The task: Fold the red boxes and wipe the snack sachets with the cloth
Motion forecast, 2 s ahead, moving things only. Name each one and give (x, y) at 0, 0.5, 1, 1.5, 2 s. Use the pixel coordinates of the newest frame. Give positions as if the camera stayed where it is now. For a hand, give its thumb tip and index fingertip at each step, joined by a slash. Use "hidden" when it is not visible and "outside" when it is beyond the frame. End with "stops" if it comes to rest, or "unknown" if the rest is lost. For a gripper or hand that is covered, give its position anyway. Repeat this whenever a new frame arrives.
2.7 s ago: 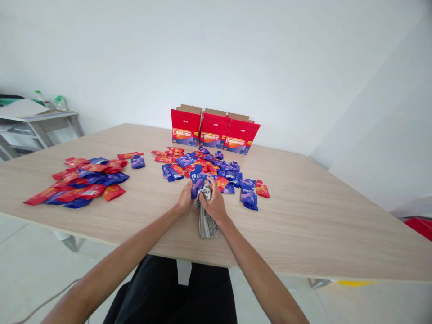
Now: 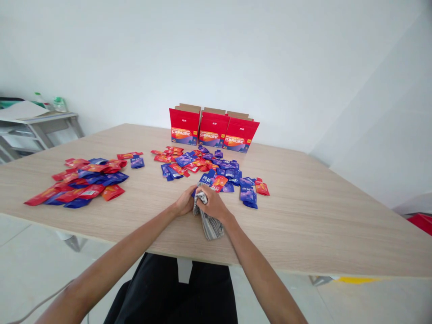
gray striped cloth: (210, 221) (209, 222) (208, 210) (211, 220) (210, 219)
blue snack sachet: (204, 184) (205, 183) (202, 190) (195, 182) (195, 182)
left hand: (201, 186)/(205, 190) (200, 185)/(203, 189) (202, 188)/(208, 190) (193, 180)/(198, 182) (197, 182)/(199, 184)
right hand: (199, 198)/(197, 195) (199, 199)/(196, 196) (209, 187)/(208, 185) (200, 199)/(197, 198) (201, 198)/(199, 196)

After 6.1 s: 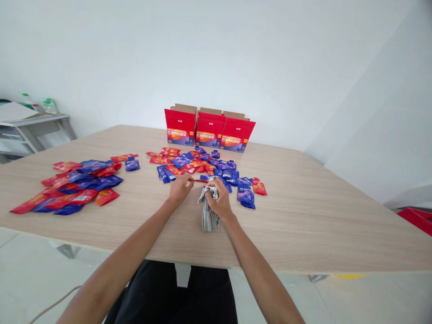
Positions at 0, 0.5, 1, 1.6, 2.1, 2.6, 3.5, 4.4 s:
gray striped cloth: (209, 212) (207, 220) (206, 215) (207, 215) (209, 225) (210, 228) (208, 224) (208, 215)
red snack sachet: (198, 181) (188, 188) (199, 188) (198, 197) (199, 186) (196, 188) (202, 185) (197, 204)
left hand: (192, 183)/(193, 183) (184, 171)/(187, 176) (200, 180)/(209, 188) (202, 182)/(213, 191) (196, 178)/(211, 184) (191, 179)/(206, 180) (202, 185)/(205, 188) (203, 187)/(209, 190)
right hand: (208, 190)/(206, 190) (198, 199)/(195, 197) (203, 193)/(201, 190) (205, 192)/(203, 190) (197, 202)/(194, 201) (196, 207)/(192, 207) (197, 201)/(195, 201) (206, 190)/(204, 189)

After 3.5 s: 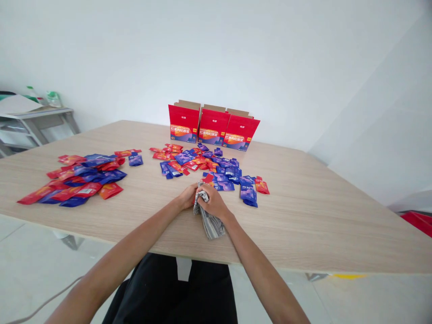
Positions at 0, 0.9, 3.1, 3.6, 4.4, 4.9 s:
gray striped cloth: (211, 221) (211, 211) (212, 219) stops
red snack sachet: (206, 181) (201, 199) (89, 154) stops
blue snack sachet: (216, 176) (216, 176) (216, 176) (216, 176) (206, 179) (199, 187)
left hand: (204, 182)/(207, 185) (206, 184)/(212, 187) (185, 181)/(190, 180) unknown
right hand: (200, 198)/(198, 197) (208, 187)/(207, 186) (202, 198)/(199, 197) (205, 195)/(202, 194) (208, 190)/(206, 189) (203, 195)/(200, 192)

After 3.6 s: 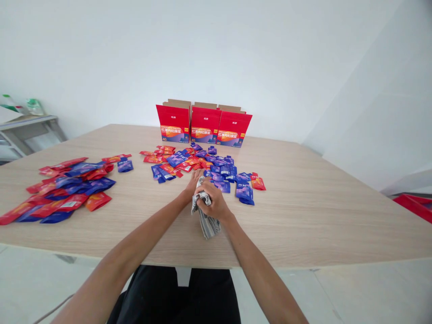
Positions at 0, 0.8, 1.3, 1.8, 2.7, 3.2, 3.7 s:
gray striped cloth: (207, 219) (208, 216) (210, 219) (210, 215) (210, 227) (212, 229) (208, 220)
blue snack sachet: (211, 176) (194, 184) (187, 193) (196, 204) (193, 191) (193, 192) (192, 205)
right hand: (198, 198)/(195, 197) (201, 192)/(199, 192) (197, 198)/(193, 195) (202, 191)/(199, 189) (193, 208)/(188, 208) (194, 212)/(189, 212) (199, 194)/(196, 193)

